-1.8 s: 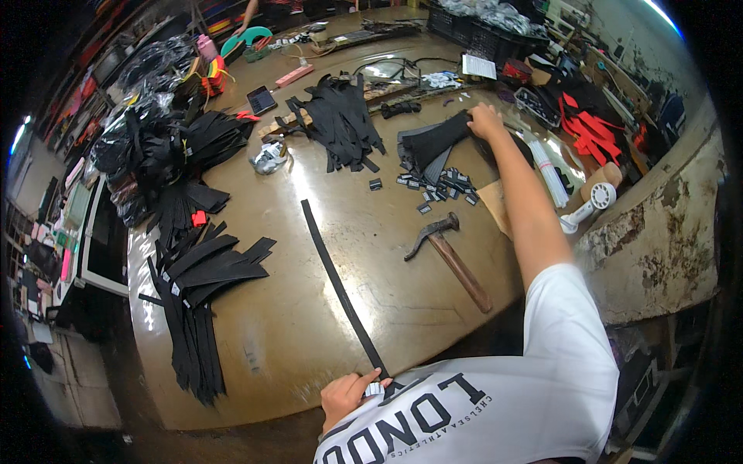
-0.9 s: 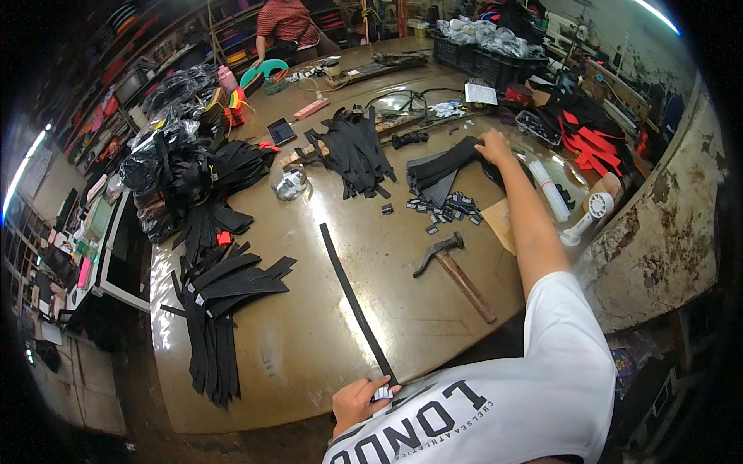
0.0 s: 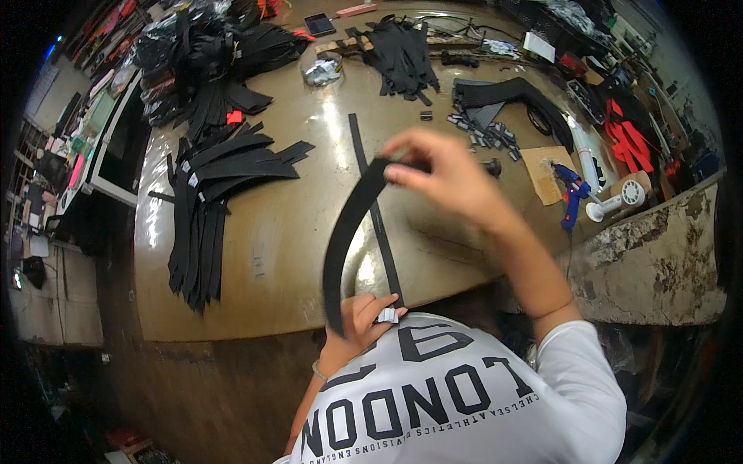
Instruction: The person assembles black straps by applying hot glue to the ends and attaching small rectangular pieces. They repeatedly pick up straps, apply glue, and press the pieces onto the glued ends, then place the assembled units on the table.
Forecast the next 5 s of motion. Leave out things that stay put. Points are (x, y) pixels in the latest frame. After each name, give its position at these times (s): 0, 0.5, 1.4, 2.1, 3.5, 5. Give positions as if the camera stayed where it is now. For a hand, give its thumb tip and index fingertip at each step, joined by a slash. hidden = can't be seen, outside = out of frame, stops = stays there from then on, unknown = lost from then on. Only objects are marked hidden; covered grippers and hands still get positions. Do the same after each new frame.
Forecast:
wide V-shaped black strap: (381, 168) (376, 220) (376, 224) (382, 236) stops
blue hot glue gun: (574, 189) (574, 189) (574, 189) (531, 154) (581, 189) (581, 193)
bunch of white labels: (387, 316) (389, 318) (367, 249) stops
left hand: (401, 312)/(393, 300) (403, 316)/(393, 300) (367, 255)/(369, 230) stops
right hand: (395, 171)/(391, 152) (384, 226)/(383, 213) (388, 234)/(382, 221) (523, 170)/(535, 153) (577, 203)/(582, 214) (432, 126)/(430, 125)

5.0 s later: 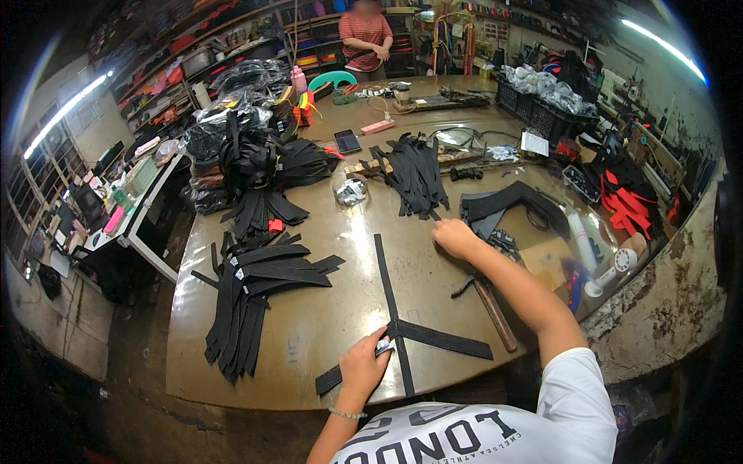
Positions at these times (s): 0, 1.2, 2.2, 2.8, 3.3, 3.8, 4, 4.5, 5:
bunch of white labels: (383, 345) (391, 354) (401, 371) (389, 358) (388, 347) (401, 354) (402, 356) (399, 354) (400, 347)
left hand: (390, 350)/(385, 330) (394, 360)/(390, 340) (400, 375)/(400, 361) (398, 360)/(396, 350) (404, 348)/(390, 339) (407, 356)/(403, 335) (405, 359)/(405, 333) (404, 357)/(403, 333) (402, 352)/(397, 332)
right hand: (444, 239)/(442, 238) (421, 339)/(418, 329) (417, 336)/(417, 325) (413, 344)/(411, 335) (404, 342)/(404, 320) (408, 318)/(414, 312) (424, 343)/(412, 333) (434, 354)/(417, 346) (487, 307)/(500, 289)

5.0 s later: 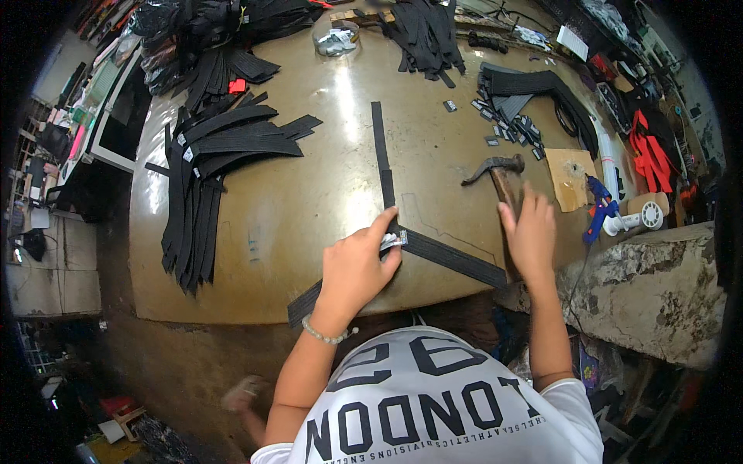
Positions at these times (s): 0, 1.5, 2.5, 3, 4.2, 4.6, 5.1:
narrow black strap: (385, 174) (374, 181) (393, 187) (401, 234) (404, 247) stops
wide V-shaped black strap: (396, 234) (363, 245) (405, 238) (400, 243) (399, 231) stops
blue hot glue gun: (601, 204) (601, 204) (601, 204) (601, 204) (603, 199) (458, 213) (449, 229)
bunch of white labels: (389, 241) hidden (380, 238) (382, 242) (377, 255) (385, 261) (387, 263)
left hand: (391, 248)/(387, 221) (354, 223)/(358, 226) (391, 241)/(383, 229) (383, 246)/(386, 224) (375, 253)/(384, 225) (381, 267)/(387, 238) (380, 266)/(388, 237)
right hand: (501, 206)/(518, 188) (396, 218)/(378, 224) (413, 220)/(398, 199) (407, 245)/(397, 229) (601, 191)/(611, 192) (452, 228)/(463, 193) (445, 243)/(457, 212)

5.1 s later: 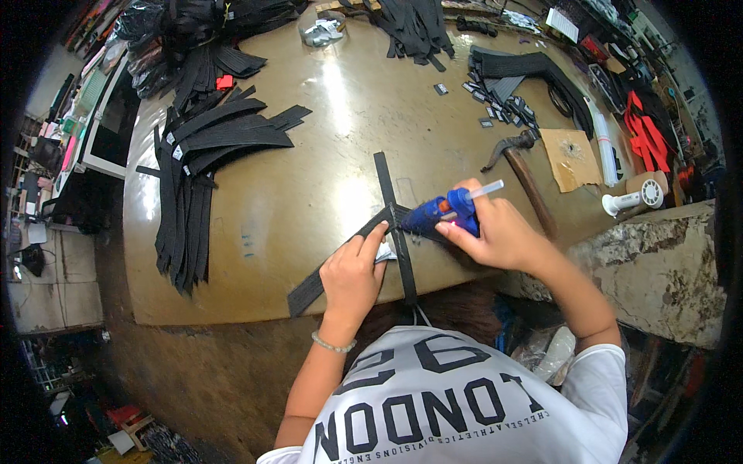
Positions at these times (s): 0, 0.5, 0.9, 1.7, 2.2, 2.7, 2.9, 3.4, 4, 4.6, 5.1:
blue hot glue gun: (447, 212) (580, 159) (595, 178) stops
bunch of white labels: (384, 252) (363, 248) (366, 253) (385, 268) (399, 303) (394, 284) (360, 269) (377, 277) (368, 265) (363, 254) (368, 234)
small white printed label: hidden hidden hidden hidden (422, 292) (416, 336) (417, 321) (429, 290) (407, 252) (398, 235) (390, 218)
left hand: (377, 256)/(384, 224) (374, 236)/(365, 213) (351, 218)/(380, 189) (400, 270)/(394, 248) (415, 305)/(418, 287) (397, 279)/(405, 261) (357, 237)/(371, 219) (414, 269)/(410, 255) (398, 250)/(398, 246) (388, 241)/(382, 238) (383, 226)/(372, 227)
right hand: (443, 227)/(454, 195) (570, 168)/(573, 169) (564, 209)/(557, 196) (399, 269)/(395, 255) (419, 298)/(422, 289) (415, 324)/(420, 316) (426, 318)/(428, 307) (426, 269)/(417, 260) (413, 257)/(406, 246) (407, 235)/(409, 234) (399, 220)/(406, 218)

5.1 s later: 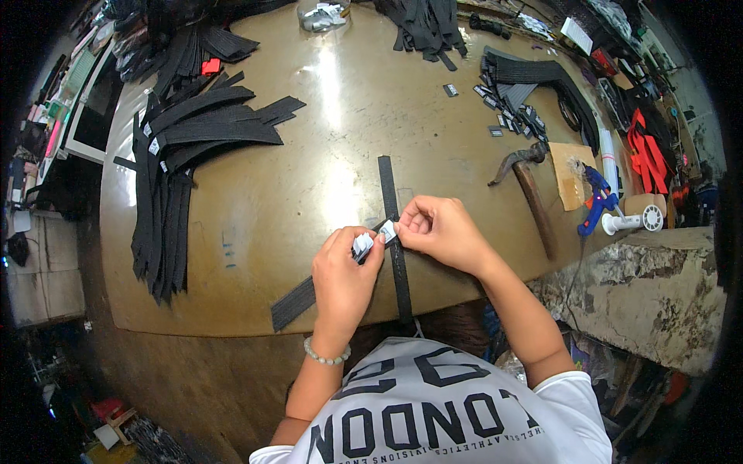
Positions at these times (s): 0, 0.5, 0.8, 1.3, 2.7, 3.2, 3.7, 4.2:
narrow black strap: (396, 247) (396, 247) (396, 247) (407, 209) (389, 168) (410, 121) hidden hidden
wide V-shaped black strap: (392, 229) (392, 229) (392, 229) (392, 229) (392, 229) (406, 172) (166, 144) (161, 142)
wooden-handled hammer: (533, 197) (533, 197) (533, 197) (533, 197) (452, 236) (530, 202) stops
bunch of white labels: (362, 246) (366, 244) (369, 243) (374, 246) (356, 243) (360, 165) (129, 170) (398, 17)
small white printed label: (388, 231) (389, 229) (387, 228) (387, 228) (387, 228) (389, 175) (157, 151) (153, 147)
left hand: (379, 238)/(367, 238) (381, 236)/(374, 231) (382, 238)/(375, 230) (386, 241)/(379, 230) (362, 243)/(357, 221) (356, 170)/(349, 163) (142, 155)/(137, 157) (407, 26)/(393, 24)
right hand: (397, 232)/(404, 229) (402, 230)/(415, 224) (409, 279)/(426, 268) (397, 211)/(396, 207) (448, 254)/(462, 245) (600, 396)/(609, 402) (490, 350)/(476, 345) (451, 231)/(452, 231)

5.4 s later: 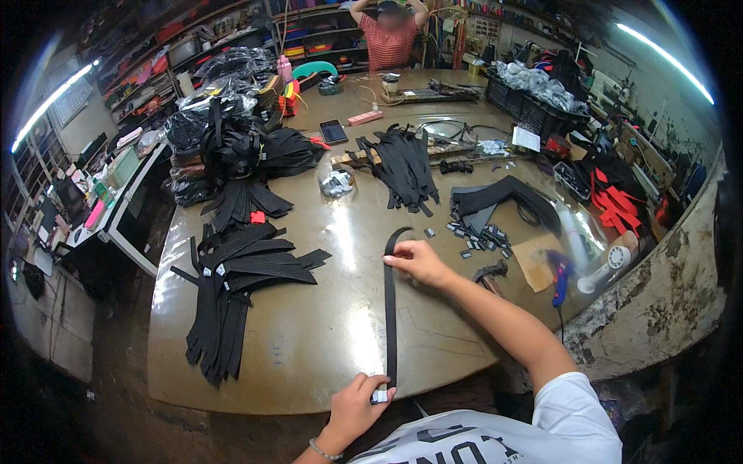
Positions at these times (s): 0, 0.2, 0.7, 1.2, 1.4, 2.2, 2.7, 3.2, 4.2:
blue hot glue gun: (562, 273) (562, 273) (562, 273) (562, 273) (562, 273) (458, 307) (429, 308) (507, 258) hidden
bunch of white labels: (380, 396) (387, 399) (394, 411) (408, 409) (404, 411) (399, 408) stops
narrow black strap: (390, 304) (374, 297) (381, 313) stops
left hand: (394, 391)/(385, 389) (397, 394)/(392, 388) (403, 402)/(402, 390) (413, 400)/(414, 392) (411, 401)/(412, 394) (410, 401)/(405, 392) (412, 401)/(406, 392) (409, 404)/(403, 395) (406, 404)/(404, 395)
right hand: (383, 263)/(389, 265) (366, 261)/(373, 256) (368, 252)/(375, 246) (369, 252)/(376, 249) (389, 258)/(393, 248) (459, 320)/(466, 294) (423, 320)/(432, 303) (507, 275)/(511, 263) (514, 191)/(523, 183)

